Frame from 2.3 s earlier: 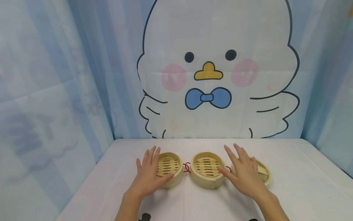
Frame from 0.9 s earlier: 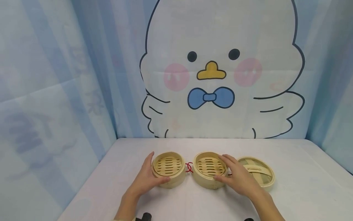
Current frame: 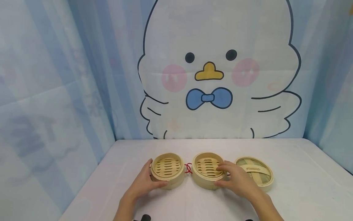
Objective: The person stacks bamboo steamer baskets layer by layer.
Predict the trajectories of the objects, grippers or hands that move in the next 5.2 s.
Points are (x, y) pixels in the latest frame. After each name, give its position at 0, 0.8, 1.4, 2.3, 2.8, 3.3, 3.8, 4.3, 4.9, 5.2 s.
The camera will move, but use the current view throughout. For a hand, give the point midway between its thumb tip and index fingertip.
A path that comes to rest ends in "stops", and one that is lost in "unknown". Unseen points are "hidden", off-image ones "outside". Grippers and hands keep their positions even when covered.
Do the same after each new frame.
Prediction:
bamboo steamer basket with red handles: (209, 170) (209, 169) (208, 168) (208, 160) (205, 156) (197, 152) (190, 151) (181, 151) (171, 154) (167, 157)
right hand: (215, 176) (214, 178) (214, 173) (213, 167) (210, 163) (202, 160) (193, 158) (186, 159) (176, 161) (172, 163)

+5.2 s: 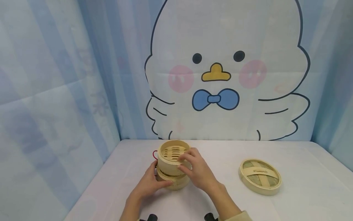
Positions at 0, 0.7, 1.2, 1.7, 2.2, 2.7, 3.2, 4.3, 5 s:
left hand: (167, 168) (167, 168) (168, 169) (167, 169) (168, 168) (164, 166) (157, 162) (165, 158) (168, 160)
right hand: (179, 164) (176, 167) (176, 168) (175, 169) (175, 168) (176, 166) (187, 163) (236, 147) (263, 149)

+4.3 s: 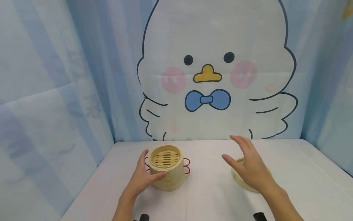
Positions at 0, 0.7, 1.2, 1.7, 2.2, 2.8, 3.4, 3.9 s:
right hand: (226, 146) (254, 147) (257, 151) (254, 159) (249, 165) (249, 169) stops

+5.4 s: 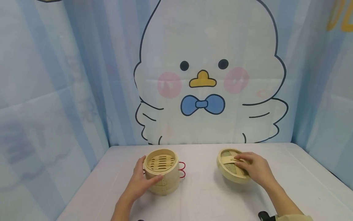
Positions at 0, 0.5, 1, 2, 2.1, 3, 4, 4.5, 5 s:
woven bamboo steamer lid: (235, 165) (230, 161) (225, 158) (204, 153) (202, 152) (174, 148) (160, 155) (159, 157) (159, 157)
right hand: (235, 159) (230, 156) (225, 153) (206, 148) (203, 147) (175, 143) (161, 150) (159, 151) (159, 152)

